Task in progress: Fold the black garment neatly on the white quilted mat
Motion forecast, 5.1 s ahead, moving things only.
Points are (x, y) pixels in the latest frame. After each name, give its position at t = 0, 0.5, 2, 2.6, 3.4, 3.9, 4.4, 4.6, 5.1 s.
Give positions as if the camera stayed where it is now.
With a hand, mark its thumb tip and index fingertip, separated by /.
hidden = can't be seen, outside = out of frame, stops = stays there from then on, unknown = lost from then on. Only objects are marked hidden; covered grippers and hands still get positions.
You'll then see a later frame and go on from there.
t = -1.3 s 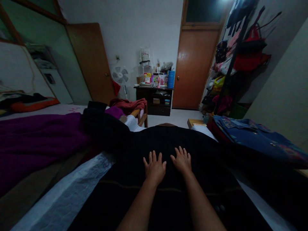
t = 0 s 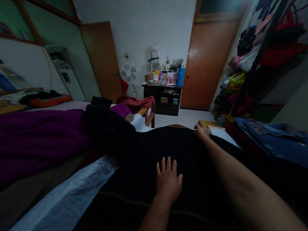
black garment with tan stitching: (176, 180) (176, 180) (178, 208) (178, 212) (177, 217) (179, 215) (180, 213) (184, 217) (184, 226)
left hand: (181, 174)/(175, 161) (180, 175)/(175, 161) (126, 164)/(128, 165) (121, 163)/(121, 167) (123, 159)/(122, 164) (144, 166)/(144, 161) (146, 181)/(143, 165) (141, 177)/(134, 161) (154, 204)/(152, 184)
right hand: (195, 132)/(194, 129) (197, 126)/(197, 127) (179, 201)/(180, 185) (179, 201)/(180, 185) (177, 216)/(172, 219) (192, 200)/(187, 187) (188, 208)/(189, 189) (199, 224)/(201, 199) outside/(195, 223)

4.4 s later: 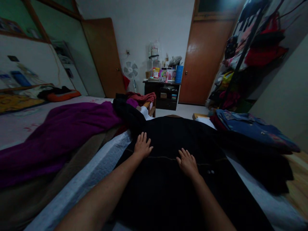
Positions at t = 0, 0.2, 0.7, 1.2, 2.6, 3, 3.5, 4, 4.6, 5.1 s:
black garment with tan stitching: (173, 162) (175, 163) (175, 164) (173, 166) (175, 167) (177, 168) (176, 167) (174, 164) (177, 166) (175, 167)
left hand: (153, 147)/(150, 139) (150, 145)/(144, 137) (159, 156)/(156, 148) (165, 175)/(161, 161) (168, 183)/(168, 167) (169, 184)/(168, 168) (156, 165)/(156, 155) (148, 160)/(143, 152) unknown
right hand: (178, 158)/(179, 151) (183, 164)/(186, 155) (179, 176)/(181, 163) (185, 180)/(188, 167) (232, 168)/(231, 164) (179, 173)/(176, 160) (174, 175)/(173, 163) unknown

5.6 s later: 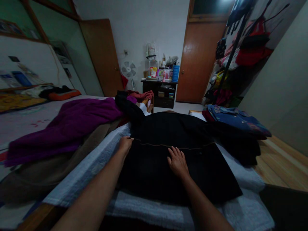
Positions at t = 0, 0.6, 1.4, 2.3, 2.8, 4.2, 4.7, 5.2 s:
left hand: (133, 139)/(132, 139) (137, 142)/(138, 140) (133, 136)/(132, 136) (147, 131)/(144, 132) (149, 132)/(146, 129) (165, 152)/(163, 143) stops

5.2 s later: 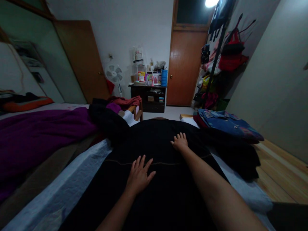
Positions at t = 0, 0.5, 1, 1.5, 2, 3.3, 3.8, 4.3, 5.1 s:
black garment with tan stitching: (160, 165) (160, 165) (161, 169) (159, 170) (160, 171) (159, 171) (160, 173) (161, 175) (160, 178)
left hand: (154, 172)/(152, 159) (155, 172)/(152, 159) (154, 172)/(152, 159) (151, 168)/(150, 160) (147, 168)/(148, 161) (153, 198)/(161, 184) (153, 197)/(159, 185) (153, 214)/(156, 210) outside/(161, 228)
right hand: (171, 141)/(175, 137) (169, 144)/(171, 138) (163, 164)/(161, 154) (166, 177)/(170, 163) (171, 186)/(174, 171) (172, 185)/(174, 171) (175, 192)/(165, 182) (166, 214)/(161, 203) (166, 214)/(161, 206)

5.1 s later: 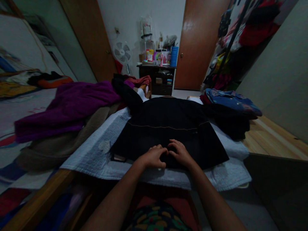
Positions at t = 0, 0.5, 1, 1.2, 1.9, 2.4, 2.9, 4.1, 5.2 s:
left hand: (164, 166)/(168, 156) (161, 158)/(166, 158) (166, 172)/(167, 165) (165, 170)/(168, 165) (168, 168)/(168, 169) (168, 168)/(169, 170) (162, 145)/(164, 140) (149, 126)/(146, 122) (167, 136)/(165, 127)
right hand: (171, 151)/(168, 148) (171, 162)/(170, 157) (172, 156)/(169, 154) (173, 148)/(169, 145) (163, 137)/(164, 129) (163, 144)/(163, 135) (167, 150)/(167, 140) (168, 150)/(168, 139) (211, 130)/(214, 125)

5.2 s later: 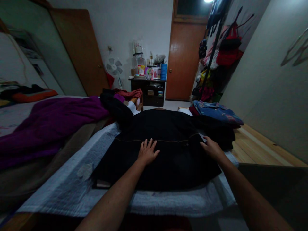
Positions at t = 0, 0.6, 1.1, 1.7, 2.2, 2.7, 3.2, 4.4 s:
right hand: (201, 142)/(203, 137) (203, 150)/(202, 143) (207, 158)/(206, 145) (192, 153)/(190, 144) (173, 160)/(171, 152) (173, 160)/(171, 152) (173, 161)/(171, 152) (171, 155)/(170, 154)

